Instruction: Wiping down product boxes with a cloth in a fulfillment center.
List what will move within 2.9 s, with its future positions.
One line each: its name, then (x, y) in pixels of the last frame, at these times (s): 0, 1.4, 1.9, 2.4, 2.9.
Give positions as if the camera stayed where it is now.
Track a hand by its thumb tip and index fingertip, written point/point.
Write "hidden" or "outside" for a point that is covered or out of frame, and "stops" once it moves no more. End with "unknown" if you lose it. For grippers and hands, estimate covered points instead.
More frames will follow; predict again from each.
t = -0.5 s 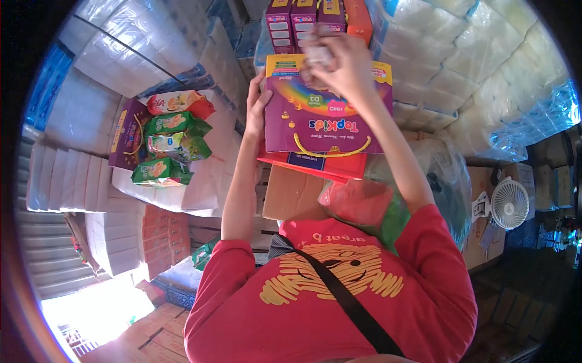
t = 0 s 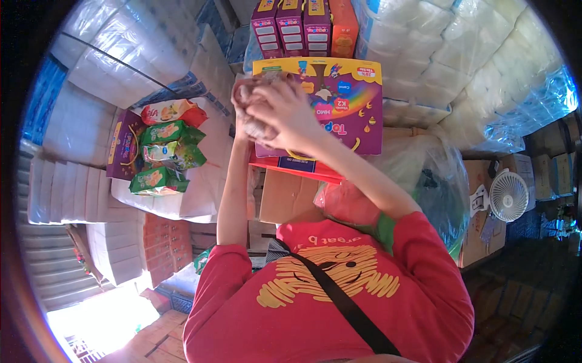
crumpled pinkish-white cloth: (259, 103) (269, 82) (377, 86) (286, 108) (296, 122)
left hand: (256, 103)/(252, 76) (258, 98)/(257, 79) (262, 93)/(259, 71) stops
right hand: (266, 129)/(260, 106) (267, 105)/(268, 83) (358, 99)/(375, 81) (287, 134)/(280, 109) (302, 147)/(293, 127)

